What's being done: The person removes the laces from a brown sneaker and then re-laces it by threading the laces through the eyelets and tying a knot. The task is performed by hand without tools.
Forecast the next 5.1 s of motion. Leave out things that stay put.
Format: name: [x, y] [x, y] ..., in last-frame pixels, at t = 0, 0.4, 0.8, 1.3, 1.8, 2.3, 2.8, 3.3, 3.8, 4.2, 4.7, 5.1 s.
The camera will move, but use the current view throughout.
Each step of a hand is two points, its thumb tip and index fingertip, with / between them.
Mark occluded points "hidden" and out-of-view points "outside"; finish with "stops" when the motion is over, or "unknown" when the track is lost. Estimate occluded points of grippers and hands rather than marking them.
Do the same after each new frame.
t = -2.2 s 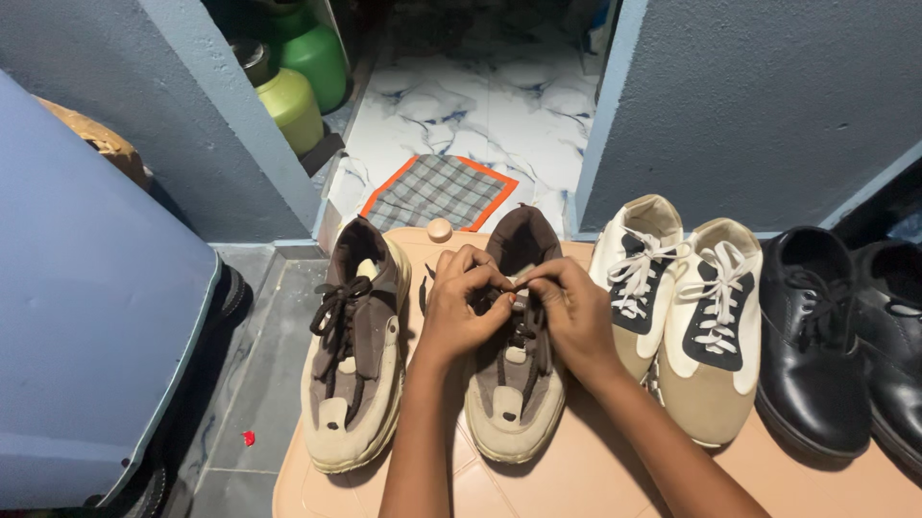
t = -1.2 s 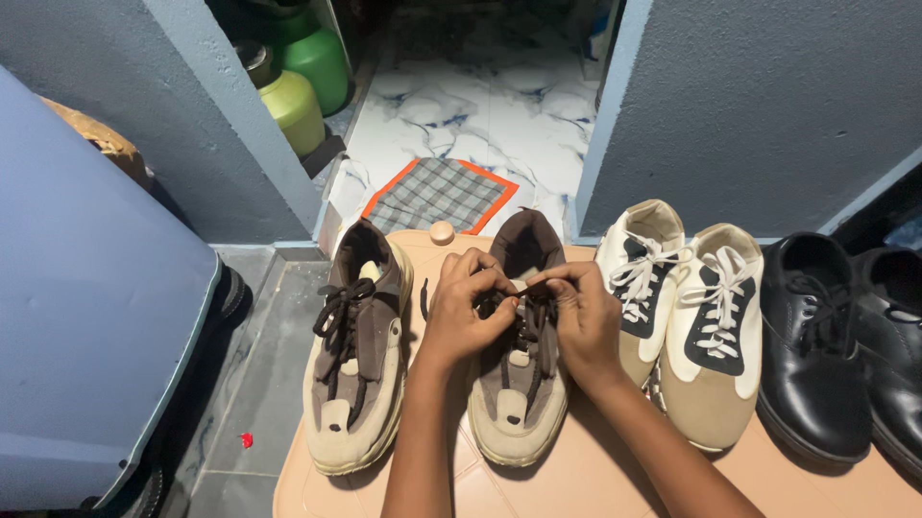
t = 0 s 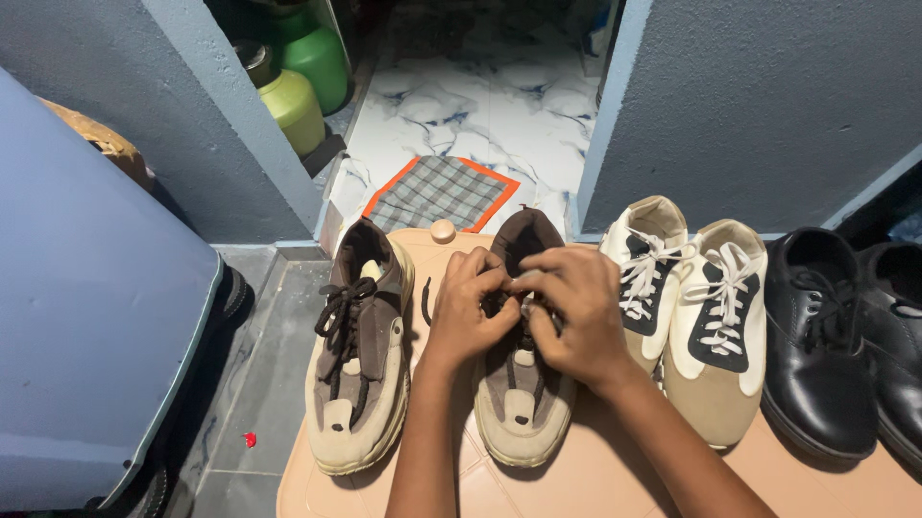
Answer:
dark brown shoelace: [519, 305] [526, 309] [529, 296] [522, 310] [529, 296] [522, 309] [526, 299] [512, 309] [526, 310] [530, 310] [524, 313] [537, 312]
left hand: [515, 305]/[509, 293] [512, 303]/[505, 292] [513, 305]/[506, 295] [510, 302]/[501, 291] [511, 305]/[506, 295] [507, 304]/[501, 285] [511, 307]/[504, 294] [496, 314]/[498, 286] [493, 314]/[493, 293] [497, 311]/[500, 287] [502, 312]/[510, 303] [529, 323]/[528, 309]
right hand: [539, 304]/[530, 283] [533, 299]/[530, 291] [581, 273]/[582, 271] [523, 307]/[521, 290] [556, 280]/[561, 278] [520, 304]/[519, 290] [549, 284]/[551, 285] [521, 310]/[522, 290] [568, 264]/[575, 263] [571, 259]/[571, 247] [536, 303]/[530, 287] [548, 303]/[557, 301]

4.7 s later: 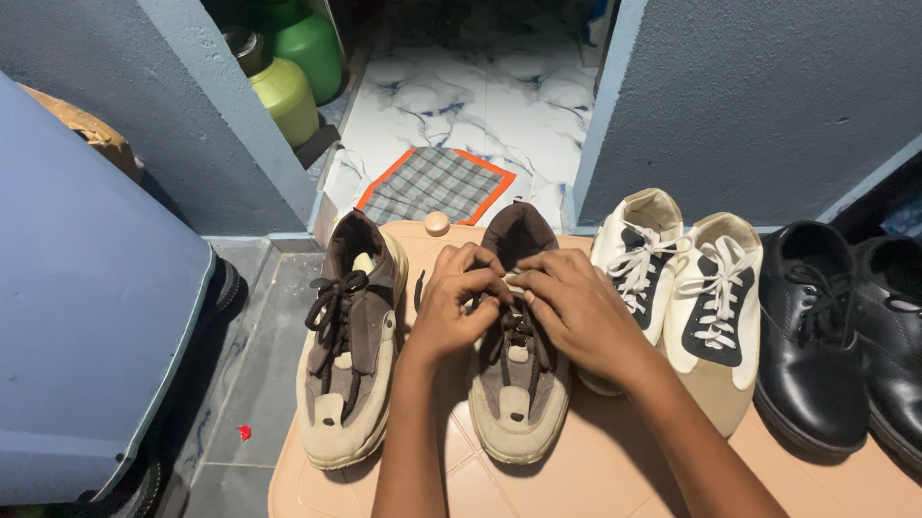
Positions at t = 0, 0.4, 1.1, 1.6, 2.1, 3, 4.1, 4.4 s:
dark brown shoelace: [517, 307] [530, 305] [531, 308] [532, 303] [539, 300] [531, 293] [527, 292] [524, 286]
left hand: [494, 306]/[502, 297] [522, 317]/[521, 303] [518, 311]/[510, 313] [526, 327]/[508, 319] [525, 318]/[527, 304] [522, 304]/[518, 273] [522, 281]/[520, 266] [541, 301]/[525, 275]
right hand: [529, 296]/[523, 280] [541, 297]/[550, 295] [544, 300]/[552, 296] [549, 292]/[546, 288] [553, 284]/[540, 275] [535, 287]/[533, 276] [538, 285]/[539, 276] [538, 274]/[539, 266]

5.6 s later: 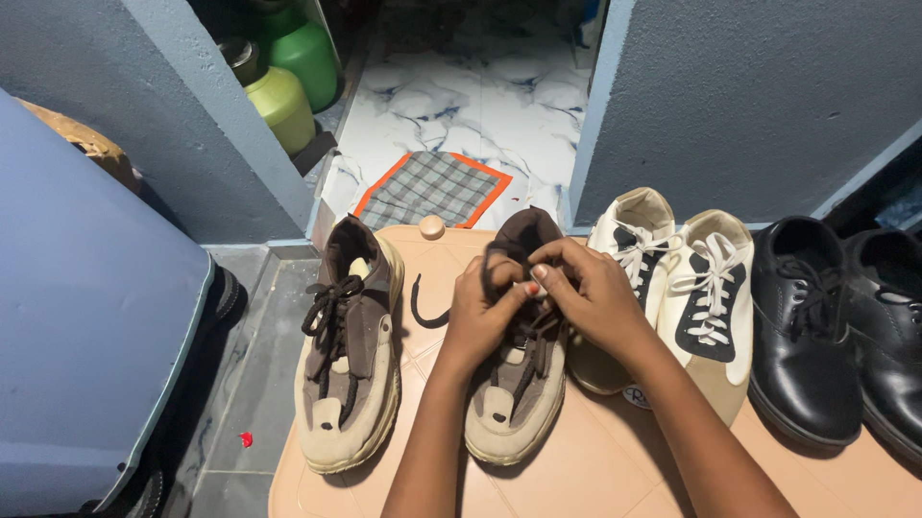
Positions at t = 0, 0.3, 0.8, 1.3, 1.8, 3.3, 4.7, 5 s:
dark brown shoelace: [524, 291] [522, 289] [522, 291] [521, 290] [524, 288] [505, 291] [504, 298] [505, 300]
left hand: [533, 289]/[517, 284] [518, 271]/[515, 275] [542, 304]/[527, 294] [516, 267]/[510, 275] [539, 299]/[527, 296] [470, 251]/[482, 264] [496, 299]/[496, 283] [502, 297]/[498, 288]
right hand: [540, 272]/[540, 263] [530, 304]/[538, 294] [535, 272]/[539, 271] [532, 304]/[534, 292] [536, 274]/[536, 271] [532, 273]/[542, 267] [519, 285]/[520, 290] [514, 302]/[522, 288]

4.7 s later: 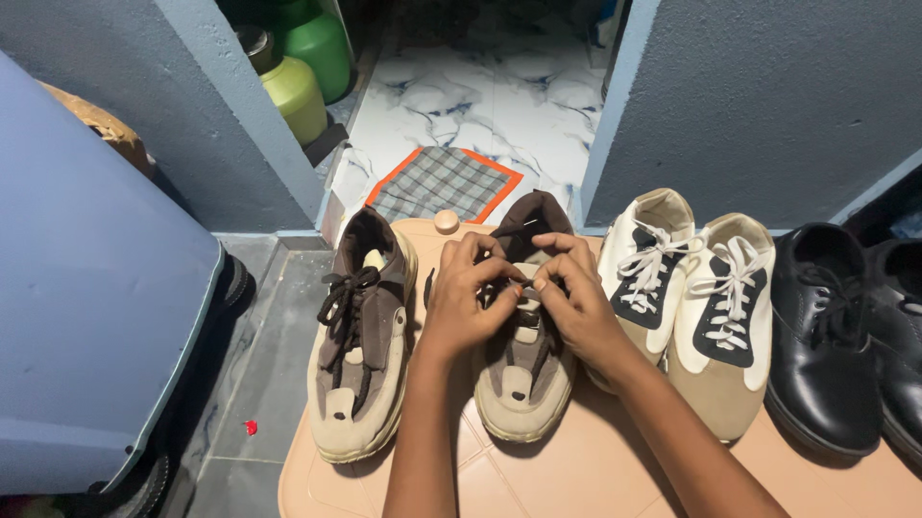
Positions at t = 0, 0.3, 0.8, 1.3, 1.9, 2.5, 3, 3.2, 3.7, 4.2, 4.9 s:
dark brown shoelace: [521, 295] [522, 296] [523, 296] [527, 292] [536, 279] [542, 282] [535, 300] [536, 293] [529, 283] [534, 281] [527, 291]
right hand: [538, 282]/[538, 287] [531, 299]/[540, 285] [531, 291]/[537, 282] [528, 305]/[533, 278] [560, 270]/[566, 258] [576, 261]/[581, 260] [531, 287]/[533, 272] [538, 281]/[550, 277] [550, 288]/[546, 265] [590, 265]/[582, 262] [538, 286]/[533, 276]

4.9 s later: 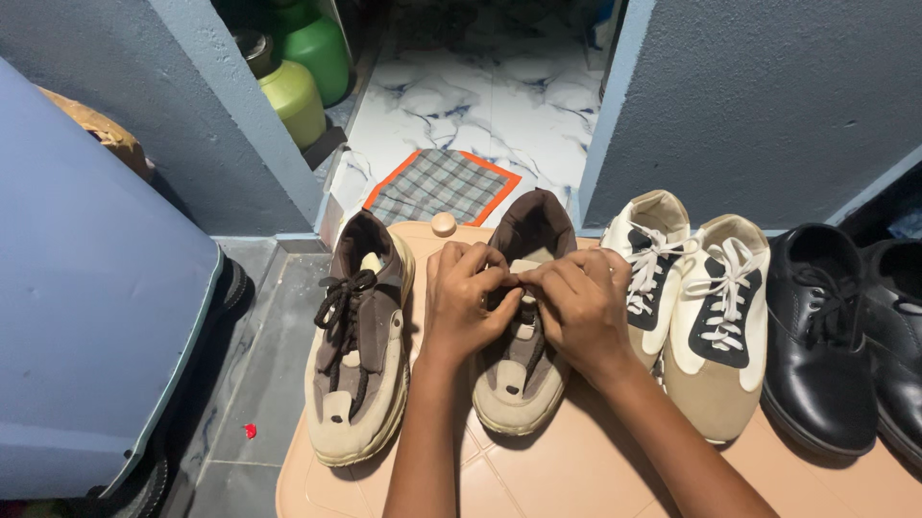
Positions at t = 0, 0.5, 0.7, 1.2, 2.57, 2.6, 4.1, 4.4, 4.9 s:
dark brown shoelace: [523, 294] [527, 283] [522, 295] [524, 290] [532, 296] [532, 297] [542, 298] [526, 305] [544, 302]
left hand: [518, 295]/[508, 286] [517, 294]/[512, 284] [517, 295]/[510, 284] [518, 298]/[509, 287] [513, 294]/[519, 285] [511, 294]/[517, 284] [489, 275]/[499, 258] [502, 297]/[514, 290] [538, 300]/[539, 293]
right hand: [534, 289]/[529, 278] [569, 270]/[571, 257] [534, 299]/[526, 272] [546, 279]/[537, 275] [549, 278]/[539, 262] [543, 283]/[533, 269] [602, 260]/[592, 241] [537, 300]/[530, 284] [557, 296]/[561, 296]

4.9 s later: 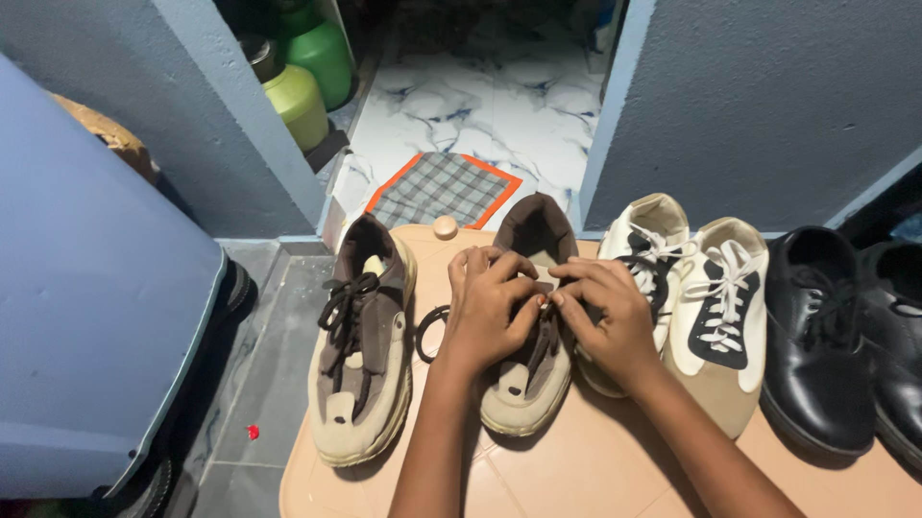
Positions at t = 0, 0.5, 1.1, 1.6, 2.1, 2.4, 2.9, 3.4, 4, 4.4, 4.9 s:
left hand: [538, 302]/[539, 294] [541, 317]/[535, 316] [523, 288]/[522, 287] [525, 293]/[523, 288] [529, 303]/[528, 281] [530, 297]/[528, 272] [527, 286]/[523, 281] [533, 306]/[540, 277] [533, 293]/[530, 284] [527, 283]/[525, 278] [543, 304]/[537, 285]
right hand: [557, 298]/[561, 298] [563, 299]/[563, 299] [563, 300]/[567, 301] [540, 303]/[546, 291] [538, 294]/[548, 289] [533, 287]/[541, 282] [547, 296]/[543, 288] [547, 305]/[545, 287] [548, 280]/[549, 270] [546, 298]/[554, 291] [546, 286]/[546, 272]

